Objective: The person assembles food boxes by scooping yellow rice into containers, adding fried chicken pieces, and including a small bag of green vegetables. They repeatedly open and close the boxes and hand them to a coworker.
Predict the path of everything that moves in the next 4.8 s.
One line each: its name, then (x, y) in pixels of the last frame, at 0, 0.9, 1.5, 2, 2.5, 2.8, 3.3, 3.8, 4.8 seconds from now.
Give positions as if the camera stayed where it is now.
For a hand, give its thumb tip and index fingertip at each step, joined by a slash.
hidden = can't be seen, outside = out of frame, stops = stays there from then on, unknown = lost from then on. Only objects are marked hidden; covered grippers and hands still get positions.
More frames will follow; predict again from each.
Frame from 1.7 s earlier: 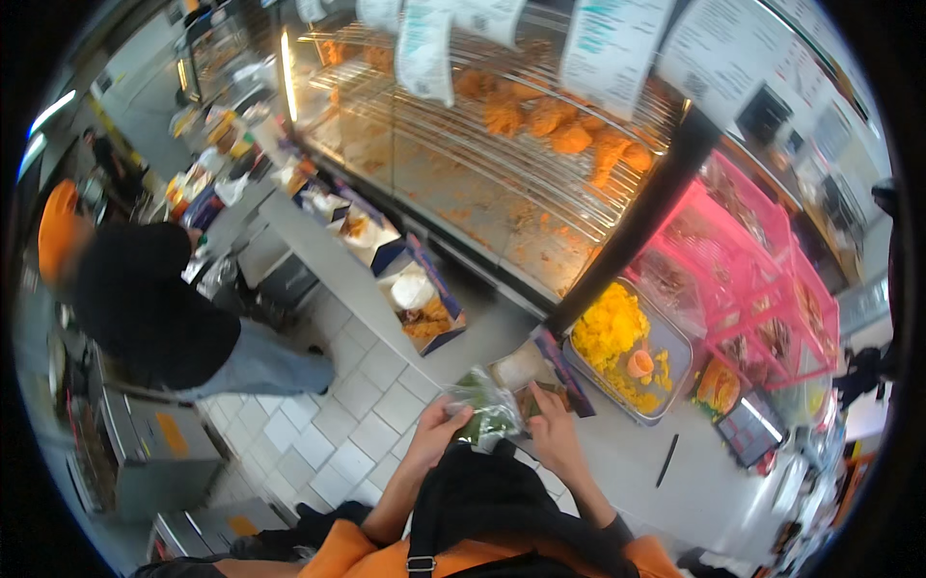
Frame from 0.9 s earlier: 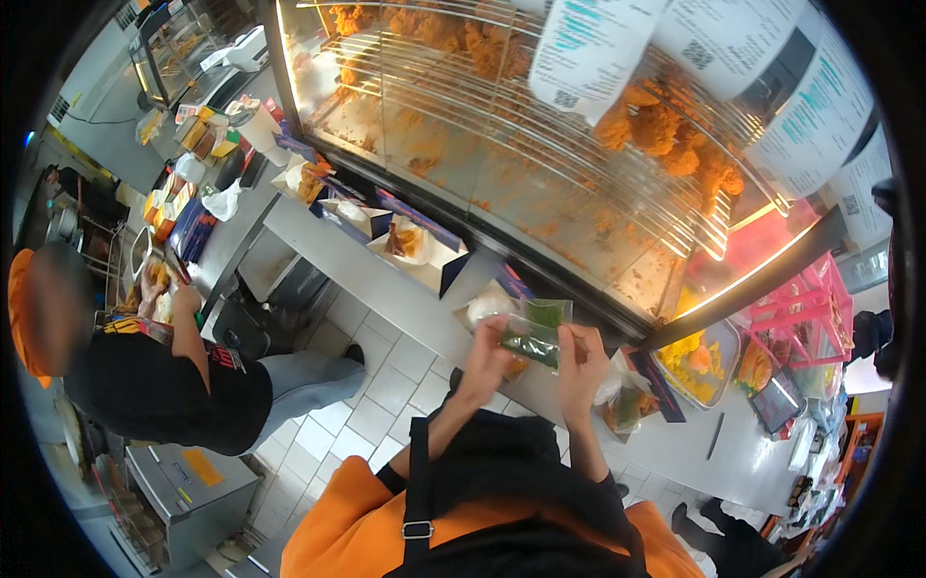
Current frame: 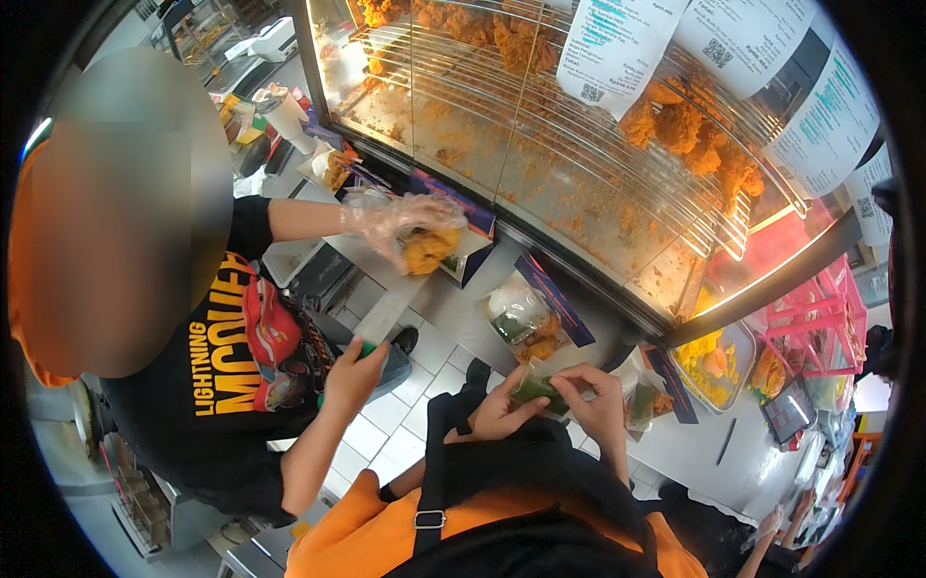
blue cardboard meal box: (651, 390) (651, 390) (651, 390) (689, 423) (689, 427) (685, 425) (692, 440) stops
small bag of green vegetables: (538, 390) (380, 213) (380, 213) hidden hidden hidden hidden hidden hidden
small bag of green vegetables: (642, 400) (642, 400) (642, 400) (642, 400) (662, 429) (674, 431) (706, 444) stops
orange plastic scoop: (716, 360) (716, 360) (716, 360) (716, 360) (716, 360) (716, 360) (716, 360) (689, 336) (713, 353)
left hand: (541, 397)/(545, 380) (363, 238)/(365, 246) (343, 206)/(335, 217) (682, 422)/(683, 383) (702, 394)/(700, 382) (702, 395)/(698, 382) (702, 424)/(698, 413) (679, 357)/(663, 364) (686, 365)/(666, 363)
right hand: (565, 378)/(561, 379) (655, 361)/(645, 361) (698, 409)/(705, 399) (718, 433)/(719, 424) (696, 459)/(699, 453) (698, 450)/(697, 445) (722, 344)/(718, 334) (686, 367)/(684, 359) (724, 378)/(718, 372)

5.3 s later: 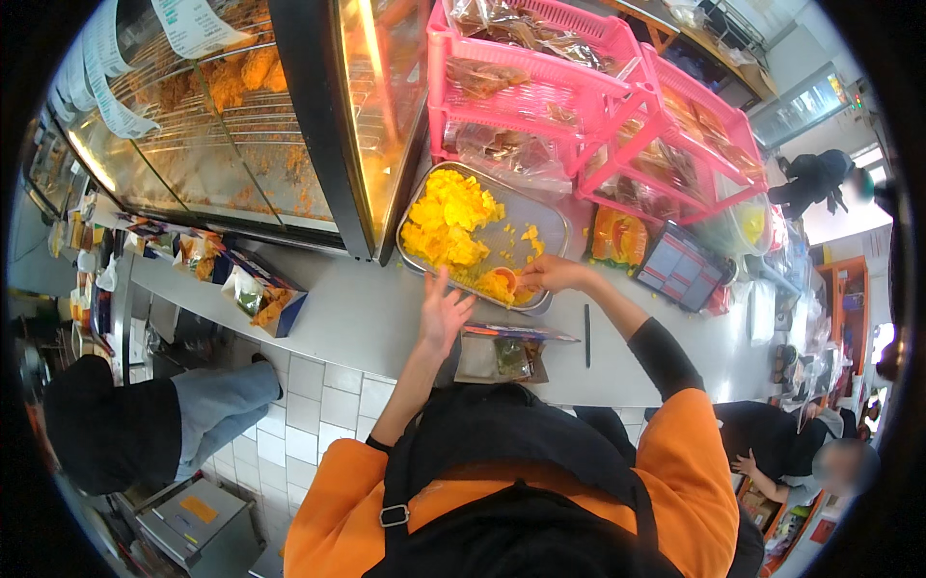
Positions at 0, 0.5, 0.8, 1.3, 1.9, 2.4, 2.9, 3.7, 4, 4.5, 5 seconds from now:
blue cardboard meal box: (502, 354) (502, 354) (502, 354) (502, 354) (506, 335) (508, 337) (516, 347) (575, 359) stops
orange plastic scoop: (503, 280) (519, 253) (523, 267) (531, 292) (540, 325) (553, 329) (519, 255) stops
black pen: (587, 334) (587, 334) (587, 334) (587, 334) (587, 334) (587, 334) (587, 334) (591, 326) (611, 334) (696, 367) (728, 320)
white paper order receipt: hidden hidden hidden hidden hidden hidden hidden outside outside (739, 314) (670, 354)
left hand: (444, 271)/(432, 263) (489, 302)/(472, 318) (478, 289)/(489, 304) (472, 294)/(481, 301) (501, 292)/(507, 266) (496, 296)/(504, 258) (465, 349)/(465, 305) unknown
right hand: (518, 280)/(522, 287) (531, 276)/(532, 276) (506, 294)/(499, 292) (475, 273)/(483, 283) (552, 355)/(553, 349) (556, 357)/(559, 346) (488, 400)/(499, 391) (591, 322)/(595, 314) (607, 325)/(608, 324) (704, 349)/(687, 347) (715, 302)/(723, 315)

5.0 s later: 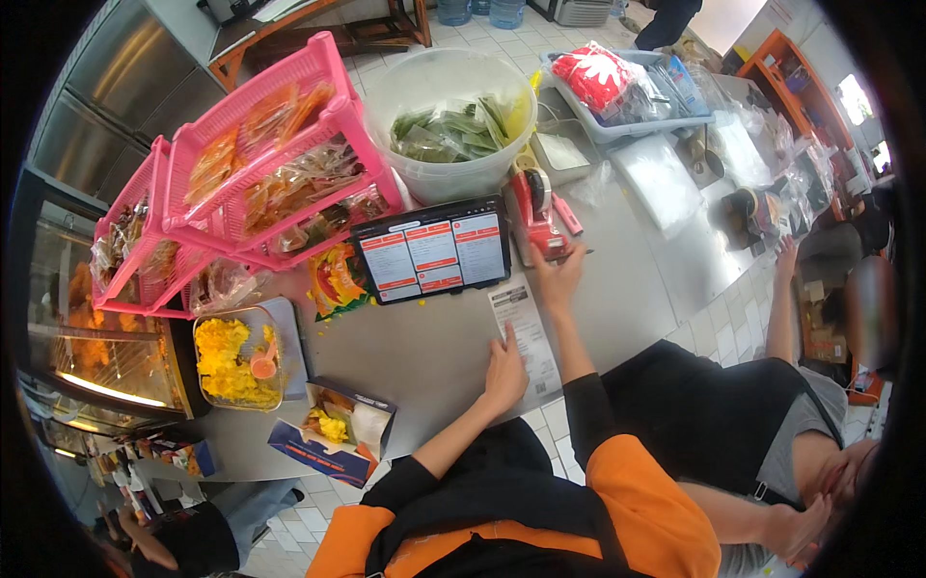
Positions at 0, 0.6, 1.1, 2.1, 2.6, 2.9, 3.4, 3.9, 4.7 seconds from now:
blue cardboard meal box: (333, 431) (333, 431) (333, 431) (333, 431) (352, 433) (390, 446) (428, 406) (456, 401) (598, 326)
blue cardboard meal box: (192, 458) (192, 458) (192, 458) (192, 458) (192, 458) (192, 458) (192, 458) (192, 458) (339, 428)
black pen: (567, 256) (582, 330) (576, 333) (595, 315) (554, 286) stops
white paper order receipt: (524, 335) (540, 319) (545, 316) (548, 323) stops
red tape dispenser: (538, 211) (545, 232) stops
left hand: (520, 361)/(506, 325) (539, 348)/(524, 303) (543, 359)/(523, 303) (499, 361)/(459, 296) (338, 470)/(326, 442) (354, 496)/(352, 475) (392, 367)/(380, 376) (271, 418)/(264, 437) (340, 449)/(307, 429)
right hand: (532, 246)/(562, 249) (583, 305)/(560, 307) (559, 305)/(554, 321) (572, 301)/(576, 309) (355, 488)/(353, 468) (425, 502)/(441, 474) (457, 371)/(469, 362) (462, 427)/(454, 359) (403, 369)/(396, 347)

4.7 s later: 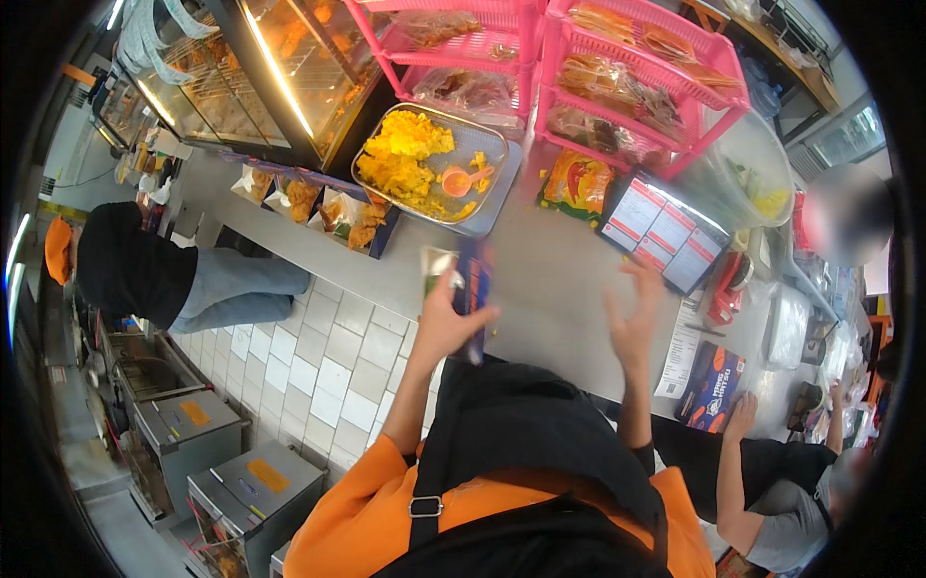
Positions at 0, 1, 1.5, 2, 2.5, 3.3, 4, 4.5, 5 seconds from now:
blue cardboard meal box: (460, 293) (462, 302) (470, 310) (487, 318) (493, 319) (481, 323) (507, 342) (520, 338) (554, 347)
small bag of green vegetables: hidden (483, 304) (472, 285) (472, 285) (472, 285) hidden hidden hidden hidden
orange plastic scoop: (457, 181) (457, 181) (457, 181) (424, 196) (465, 195) (446, 169) stops
left hand: (498, 311)/(474, 270) (431, 358)/(443, 351) (429, 324)/(459, 294) (382, 203)/(430, 202) (454, 291)/(455, 254) (425, 347)/(419, 315) (501, 277)/(490, 288) (512, 281)/(495, 274) (558, 307)/(552, 291)
right hand: (612, 292)/(627, 272) (493, 329)/(503, 317) (481, 179)/(481, 175) (437, 226)/(441, 224) (487, 208)/(487, 220) (454, 240)/(460, 235) (569, 322)/(558, 346) (585, 321)/(579, 332) (609, 330)/(599, 331)

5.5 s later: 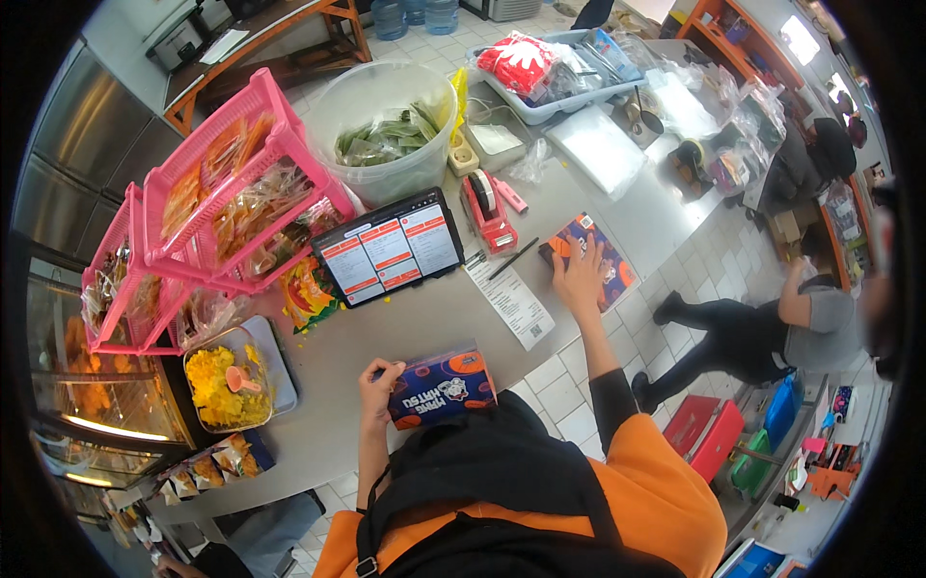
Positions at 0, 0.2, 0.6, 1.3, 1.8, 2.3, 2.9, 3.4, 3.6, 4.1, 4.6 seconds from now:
blue cardboard meal box: (441, 387) (435, 376) (457, 378) (537, 301) (611, 230) (583, 255) stops
blue cardboard meal box: (242, 455) (242, 455) (242, 455) (242, 455) (242, 455) (226, 457) (305, 464) (301, 457) (301, 457) (306, 459) (311, 461)
orange plastic scoop: (237, 377) (237, 377) (237, 377) (237, 377) (237, 377) (237, 377) (232, 382) (227, 404) (233, 417) (238, 404) (232, 403)
left hand: (402, 364)/(395, 373) (396, 359)/(385, 367) (427, 359)/(409, 356) (500, 344)/(495, 338) (314, 415)/(317, 414) (222, 435)/(228, 446) (318, 520)/(308, 505) (213, 431)/(246, 425) (207, 431)/(253, 413) (271, 477)/(269, 456) (312, 519)/(304, 511)
right hand: (554, 255)/(567, 235) (505, 229)/(510, 222) (509, 260)/(510, 267) (566, 289)/(555, 280) (628, 216)/(654, 203) (282, 382)/(272, 374) (250, 389)/(250, 378) (254, 409)/(252, 404) (259, 421)/(257, 416) (247, 392)/(262, 396) (248, 392)/(259, 402)

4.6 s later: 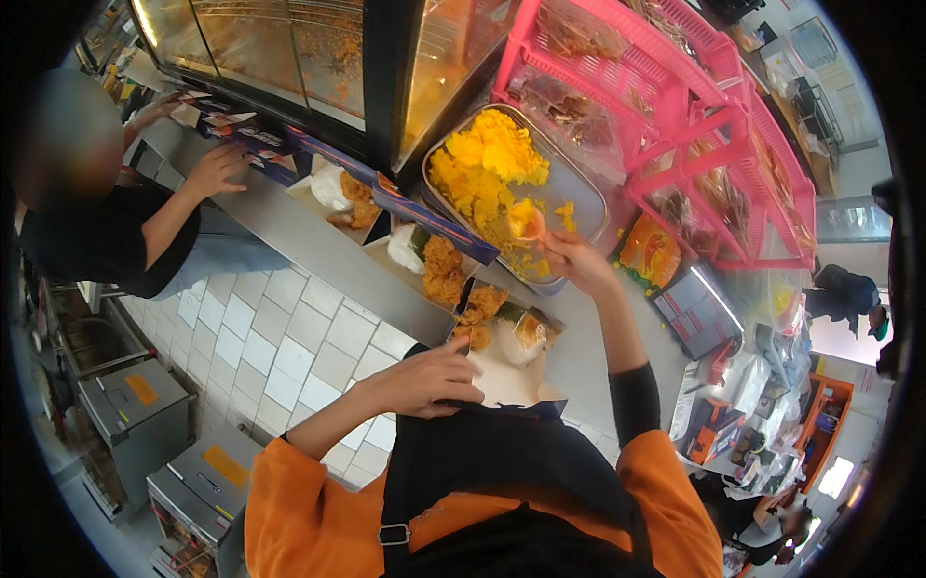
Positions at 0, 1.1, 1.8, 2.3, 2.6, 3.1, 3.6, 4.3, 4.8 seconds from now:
blue cardboard meal box: (506, 350) (517, 357) (564, 361) (564, 361) (555, 361) (548, 364) (547, 373) (550, 382) (652, 386)
orange plastic scoop: (527, 221) (558, 205) (506, 189) (496, 230) (565, 289) (549, 212) stops
left hand: (456, 408)/(475, 400) (471, 414)/(496, 425) (535, 297)/(523, 271) (557, 314)/(556, 279) (513, 411)/(519, 387) (494, 412)/(497, 396) (554, 352)/(537, 325) (572, 348)/(554, 323) (674, 365)/(668, 359)
right hand: (545, 235)/(537, 253) (539, 407)/(538, 406) (521, 230)/(518, 217) (520, 231)/(519, 233) (587, 317)/(582, 310) (565, 300)/(562, 285) (586, 407)/(566, 399) (607, 376)/(600, 371) (695, 387)/(684, 385)

